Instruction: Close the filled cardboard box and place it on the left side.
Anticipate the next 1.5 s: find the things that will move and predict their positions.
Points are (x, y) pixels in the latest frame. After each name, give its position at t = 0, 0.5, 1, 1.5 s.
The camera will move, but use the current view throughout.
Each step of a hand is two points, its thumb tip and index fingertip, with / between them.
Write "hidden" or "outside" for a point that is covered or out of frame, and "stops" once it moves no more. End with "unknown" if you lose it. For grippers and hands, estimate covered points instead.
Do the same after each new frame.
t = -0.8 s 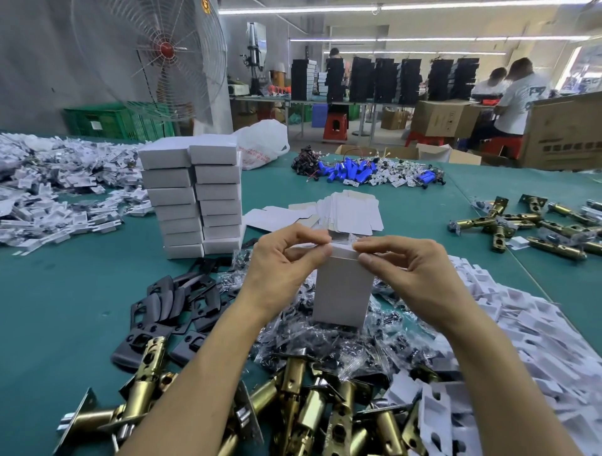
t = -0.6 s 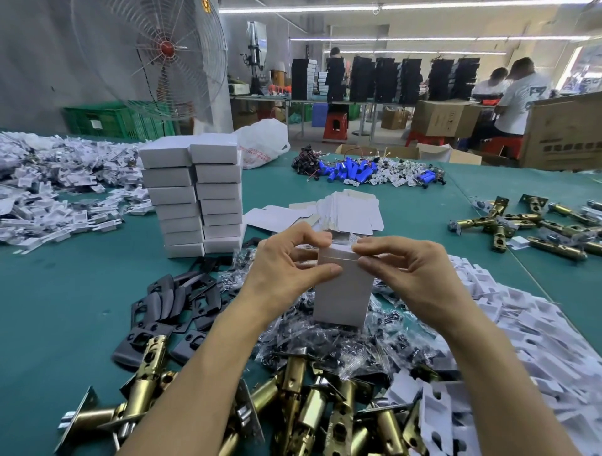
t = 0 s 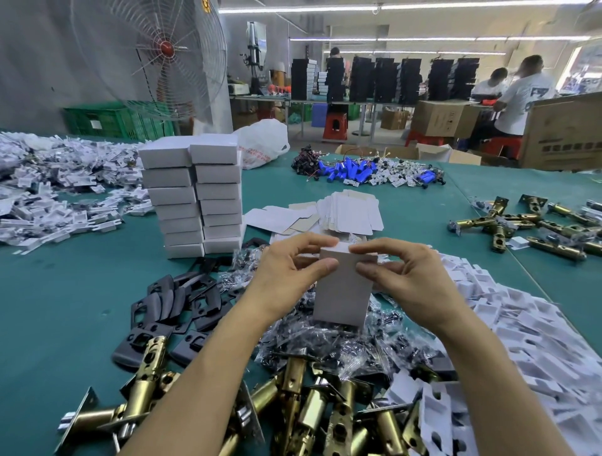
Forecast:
small white cardboard box: (343, 285) (335, 236) (340, 231) (218, 97)
left hand: (337, 260)/(339, 238) (321, 224)/(303, 220) (316, 219)/(307, 228) (214, 95)/(197, 109)
right hand: (357, 266)/(349, 250) (362, 237)/(363, 227) (374, 222)/(369, 217) (349, 235)/(347, 220)

